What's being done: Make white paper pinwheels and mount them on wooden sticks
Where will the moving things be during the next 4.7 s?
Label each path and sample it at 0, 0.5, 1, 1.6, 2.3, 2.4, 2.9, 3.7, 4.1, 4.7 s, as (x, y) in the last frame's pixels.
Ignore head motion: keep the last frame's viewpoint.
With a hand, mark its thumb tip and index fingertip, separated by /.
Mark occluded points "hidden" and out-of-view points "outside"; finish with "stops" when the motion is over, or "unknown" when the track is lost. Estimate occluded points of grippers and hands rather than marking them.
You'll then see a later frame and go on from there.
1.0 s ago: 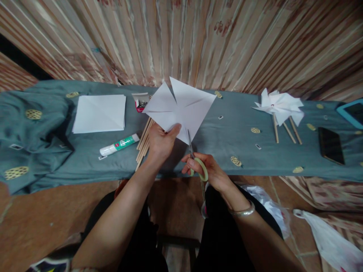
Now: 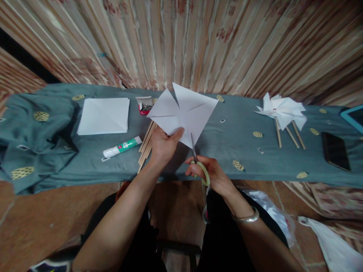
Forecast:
white paper square with diagonal cuts: (182, 113) (181, 113) (180, 112) (184, 117) (188, 119) (190, 119) (191, 120) (193, 122) (192, 122) (188, 122)
left hand: (183, 129)/(180, 125) (182, 129)/(178, 129) (183, 128)/(179, 125) (185, 131)/(182, 129) (188, 133)/(184, 133) (188, 134)/(185, 134) (190, 136)/(187, 136) (191, 137)/(188, 138) (191, 138)/(188, 139) (189, 136)/(187, 133)

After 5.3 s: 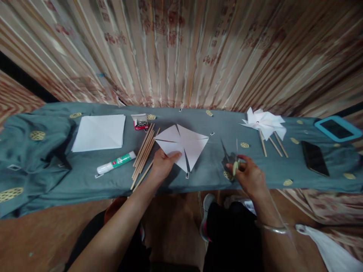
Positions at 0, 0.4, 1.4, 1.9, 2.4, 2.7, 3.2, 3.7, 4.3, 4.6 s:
white paper square with diagonal cuts: (183, 144) (187, 150) stops
scissors with pale green handles: (237, 160) (247, 158) (250, 159) (248, 158) (245, 159) (242, 156) (245, 156) stops
green and white glue stick: (117, 162) (117, 162) (117, 162) (117, 162) (117, 162) (117, 162) (119, 162) (134, 150) (199, 148) (196, 149)
white glue stick cap: (101, 170) (101, 170) (101, 170) (101, 170) (101, 170) (101, 170) hidden hidden (163, 168) (156, 163)
left hand: (183, 153)/(178, 147) (188, 158)/(184, 152) (178, 159)/(164, 139) (179, 172)/(182, 159) (178, 177)/(183, 167) (159, 165)/(162, 155) (116, 168)/(117, 159) (129, 159)/(130, 153) (171, 168)/(171, 159) (161, 163)/(161, 154)
right hand: (229, 164)/(237, 156) (241, 161)/(249, 155) (243, 164)/(253, 160) (242, 163)/(250, 163) (243, 162)/(249, 162) (242, 160)/(251, 157) (245, 159)/(253, 156) (190, 160)/(191, 150) (197, 144)/(193, 148) (199, 142)/(194, 147)

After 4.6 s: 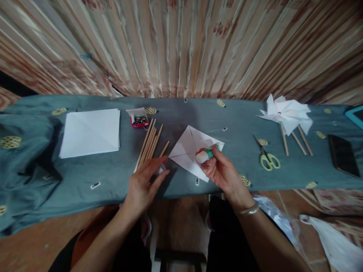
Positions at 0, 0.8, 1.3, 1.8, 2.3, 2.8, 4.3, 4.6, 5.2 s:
green and white glue stick: (209, 153) (225, 147) (215, 139) (211, 140) (207, 142) (207, 143) (203, 145) stops
white glue stick cap: (161, 169) (123, 159) stops
left hand: (166, 171)/(166, 159) (132, 160)/(134, 141) (201, 177)/(205, 162) stops
right hand: (213, 146)/(206, 150) (228, 143)/(220, 144) (205, 143)/(207, 145) (200, 145)/(205, 149) (198, 147)/(203, 149) (197, 148)/(202, 149) (195, 150)/(201, 153) stops

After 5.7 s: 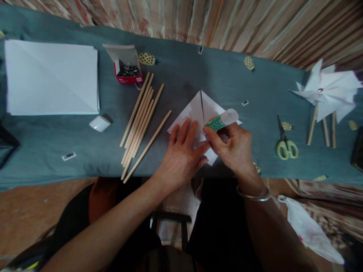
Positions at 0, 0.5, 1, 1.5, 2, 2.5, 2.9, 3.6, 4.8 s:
green and white glue stick: (219, 122) (221, 123) (223, 122) (225, 121) (227, 118) (225, 117) (220, 117) (236, 115) (221, 141)
white glue stick cap: (99, 123) (99, 123) (99, 123) (99, 123) (99, 123) (99, 123) (99, 123) (99, 123) (137, 141)
left hand: (204, 160)/(211, 142) (204, 160)/(211, 142) (204, 159)/(211, 142) (203, 159)/(210, 143) (204, 159)/(210, 143) (203, 160)/(210, 143) (203, 160)/(210, 143) (205, 160)/(209, 144) (137, 152)/(132, 132)
right hand: (205, 129)/(209, 131) (207, 129)/(210, 130) (208, 129)/(212, 130) (211, 128)/(214, 130) (211, 124)/(214, 127) (208, 123)/(213, 125) (206, 123)/(211, 126) (225, 118)/(224, 127) (235, 146)/(214, 141)

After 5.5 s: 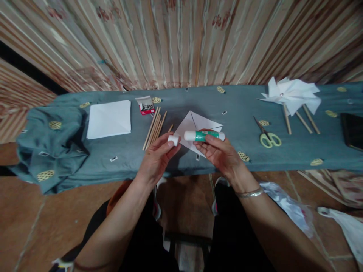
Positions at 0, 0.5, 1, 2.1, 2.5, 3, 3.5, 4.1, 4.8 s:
green and white glue stick: (204, 136) (197, 142) (194, 147) (150, 141) (135, 139) stops
white glue stick cap: (173, 141) (174, 147) (177, 152) (137, 148) (125, 147) stops
left hand: (176, 143)/(174, 136) (181, 152)/(176, 136) (181, 156)/(182, 146) unknown
right hand: (203, 137)/(201, 133) (194, 146)/(194, 138) (190, 150)/(190, 145) (213, 154)/(204, 141) (212, 155)/(205, 143) (213, 153)/(206, 141) (210, 155)/(204, 141) (207, 150)/(205, 146) (201, 138)/(200, 137)

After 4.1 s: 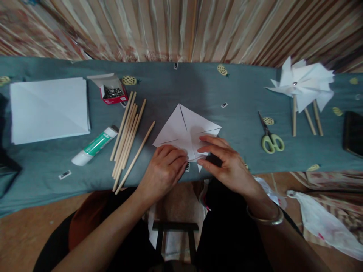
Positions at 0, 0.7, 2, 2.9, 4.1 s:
white paper square with diagonal cuts: (188, 136) (187, 133) (187, 132) (187, 132) (184, 153)
left hand: (186, 164)/(189, 161) (185, 158)/(188, 154) (186, 154)/(187, 149) (184, 156)/(186, 148) (186, 182)/(187, 171)
right hand: (200, 160)/(197, 154) (193, 145)/(192, 143) (194, 148)/(189, 144) (199, 147)/(184, 139) (205, 164)/(205, 149)

